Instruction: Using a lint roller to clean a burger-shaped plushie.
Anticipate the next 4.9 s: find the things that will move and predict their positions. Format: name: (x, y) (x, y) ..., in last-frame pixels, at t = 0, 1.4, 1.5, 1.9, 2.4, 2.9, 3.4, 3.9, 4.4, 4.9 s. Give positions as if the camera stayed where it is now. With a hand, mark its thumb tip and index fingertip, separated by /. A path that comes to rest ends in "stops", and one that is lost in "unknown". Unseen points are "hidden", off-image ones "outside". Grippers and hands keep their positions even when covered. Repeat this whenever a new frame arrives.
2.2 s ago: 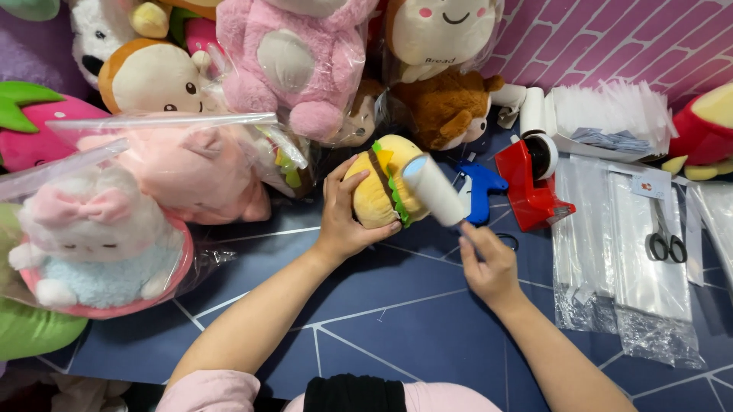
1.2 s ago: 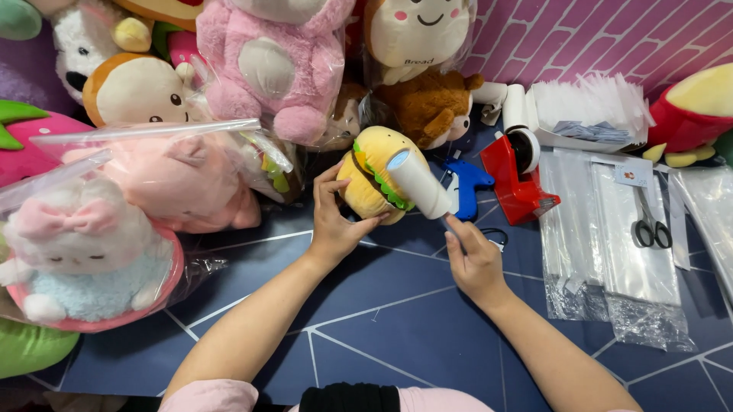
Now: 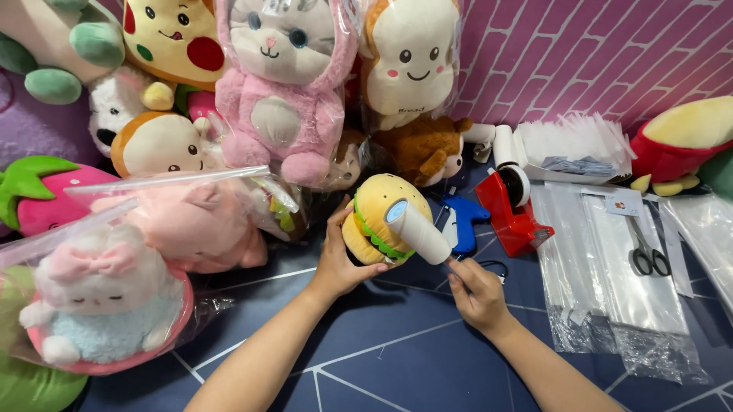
burger-shaped plushie: (384, 220) (386, 212) (385, 215) (391, 222) (397, 226) (390, 217) (387, 214) (391, 214) (388, 212) (382, 214)
lint roller with light blue handle: (423, 237) (414, 243) (428, 218) (437, 209) (454, 202) (471, 210) (446, 234) (458, 204) (457, 207) (443, 216)
left hand: (390, 270)/(352, 206) (392, 262)/(353, 200) (389, 263)/(355, 201) (386, 268)/(359, 205) (388, 268)/(365, 206) (388, 258)/(355, 205) (388, 255)/(356, 208) stops
right hand: (448, 270)/(442, 253) (444, 275)/(439, 262) (453, 258)/(447, 242) (463, 250)/(457, 233) (477, 242)/(472, 226) (484, 253)/(484, 237) (467, 271)/(465, 256) (477, 248)/(476, 229) (476, 251)/(472, 233) (467, 256)/(460, 240)

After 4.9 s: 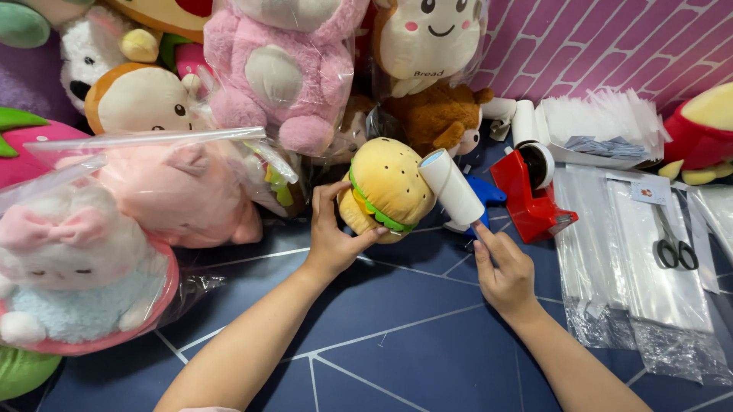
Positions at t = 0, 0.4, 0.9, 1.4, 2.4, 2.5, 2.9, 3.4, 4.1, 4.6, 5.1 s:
lint roller with light blue handle: (455, 193) (457, 188) (457, 184) (442, 203) (451, 201) (404, 215) (439, 215) (484, 195) (423, 203) (456, 183) (441, 198)
left hand: (388, 229)/(350, 181) (394, 238)/(358, 187) (395, 239)/(368, 186) (398, 244)/(363, 182) (395, 227)/(353, 178) (392, 228)/(355, 180) (397, 236)/(358, 182) (400, 235)/(357, 177) (387, 226)/(373, 192) (402, 235)/(370, 187) (394, 228)/(358, 183)
right hand: (479, 239)/(472, 220) (480, 237)/(472, 217) (475, 233)/(471, 210) (473, 246)/(469, 224) (469, 250)/(469, 225) (441, 250)/(443, 237) (460, 250)/(465, 241) (494, 238)/(482, 233) (461, 240)/(469, 242) (472, 230)/(478, 243) (465, 243)/(470, 221)

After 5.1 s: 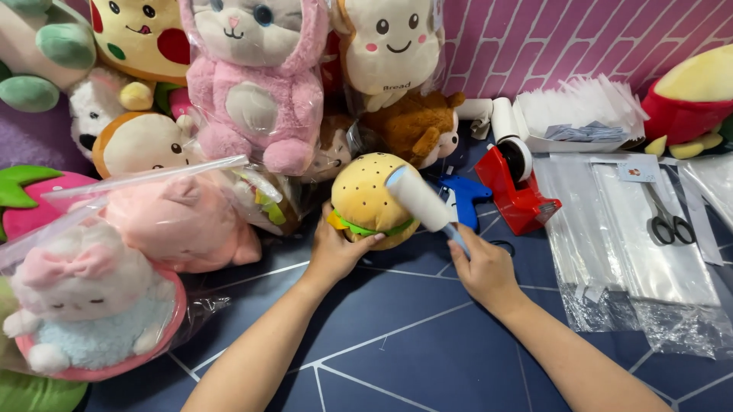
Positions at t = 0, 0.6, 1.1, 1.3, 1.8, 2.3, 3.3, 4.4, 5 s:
burger-shaped plushie: (373, 200) (375, 205) (377, 202) (382, 204) (383, 204) (389, 202) (387, 204) (379, 198) (382, 208)
lint roller with light blue handle: (423, 204) (435, 190) (422, 207) (442, 187) (444, 185) (444, 186) (408, 223) (405, 232) (438, 184)
left hand: (383, 238)/(346, 201) (389, 244)/(341, 190) (386, 245)/(347, 199) (384, 246)/(347, 199) (355, 235)/(335, 187) (362, 231)/(352, 200) (390, 255)/(353, 198) (383, 243)/(339, 186) (387, 250)/(362, 201)
right hand: (451, 243)/(454, 222) (455, 234)/(460, 214) (454, 243)/(452, 226) (469, 230)/(468, 217) (471, 227)/(470, 217) (468, 230)/(467, 214) (446, 255)/(442, 235) (447, 259)/(438, 241) (471, 229)/(465, 210)

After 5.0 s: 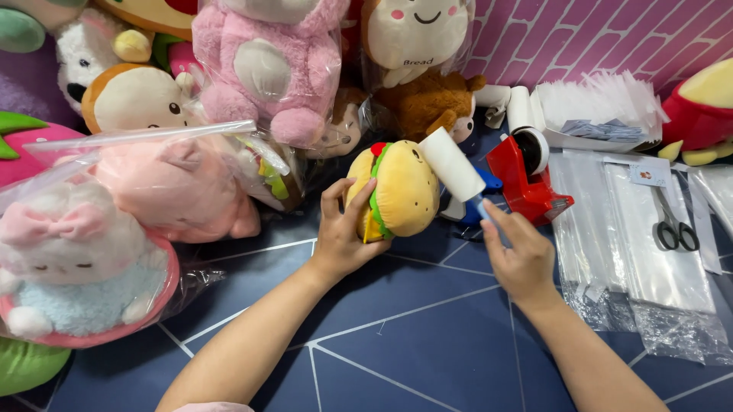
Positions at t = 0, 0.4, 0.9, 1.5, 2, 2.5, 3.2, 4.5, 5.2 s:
burger-shaped plushie: (393, 190) (397, 193) (403, 194) (397, 189) (404, 194) (404, 199) (407, 203) (395, 182) (400, 186)
lint roller with light blue handle: (456, 171) (452, 179) (465, 169) (461, 195) (473, 170) (462, 192) (461, 169) (437, 194) (465, 169)
left hand: (392, 235)/(374, 181) (387, 234)/(384, 182) (384, 236)/(398, 195) (384, 231)/(390, 185) (392, 237)/(382, 184) (400, 247)/(378, 189) (399, 247)/(372, 173) (393, 225)/(362, 165) (391, 227)/(365, 167)
right hand: (485, 221)/(481, 200) (486, 222)/(485, 204) (493, 210)/(499, 206) (490, 225)/(491, 219) (498, 213)/(496, 208) (493, 234)/(489, 218) (485, 216)/(486, 205) (471, 233)/(469, 216) (487, 217)/(488, 199)

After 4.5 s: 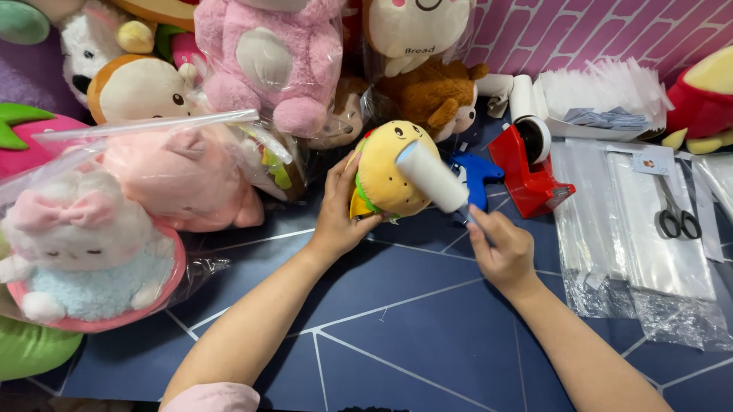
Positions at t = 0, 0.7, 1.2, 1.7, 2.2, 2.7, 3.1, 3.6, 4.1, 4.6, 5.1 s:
lint roller with light blue handle: (436, 182) (465, 156) (458, 157) (390, 210) (442, 167) (452, 161) (452, 160) (438, 174) (407, 200) (450, 159) (440, 172)
left hand: (392, 213)/(361, 154) (391, 216)/(364, 156) (391, 215)/(363, 154) (378, 207)/(353, 151) (386, 212)/(356, 154) (394, 219)/(347, 144) (393, 213)/(351, 147) (388, 214)/(355, 157) (383, 208)/(354, 162) (391, 218)/(354, 158) (384, 211)/(358, 168)
right hand: (470, 220)/(468, 203) (487, 204)/(487, 187) (479, 207)/(480, 189) (435, 246)/(427, 226) (475, 216)/(474, 192) (479, 209)/(477, 189) (478, 212)/(475, 191) (467, 220)/(465, 201) (451, 238)/(443, 219) (473, 210)/(470, 189) (465, 222)/(467, 203)

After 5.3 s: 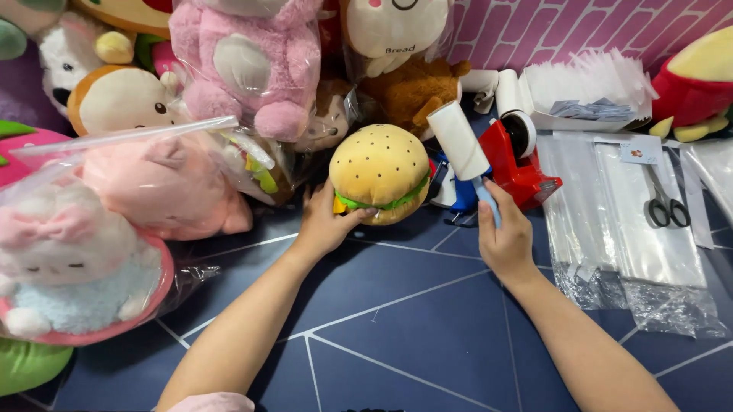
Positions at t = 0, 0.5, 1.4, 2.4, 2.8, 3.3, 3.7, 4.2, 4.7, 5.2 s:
lint roller with light blue handle: (462, 148) (456, 153) (397, 195) (454, 152) (435, 157) (445, 153) (441, 159) (436, 167) (404, 204) (442, 160)
left hand: (373, 209)/(345, 170) (371, 209)/(341, 167) (372, 210)/(330, 157) (370, 215)/(348, 164) (369, 213)/(358, 167) (363, 211)/(349, 162) (370, 208)/(350, 163) (380, 210)/(338, 151) (383, 218)/(337, 153) (380, 221)/(349, 162)
right hand: (481, 202)/(485, 180) (477, 209)/(481, 187) (435, 229)/(431, 211) (479, 202)/(480, 180) (466, 205)/(464, 181) (472, 201)/(469, 178) (471, 207)/(469, 185) (463, 210)/(462, 202) (443, 234)/(438, 222) (468, 205)/(473, 191)

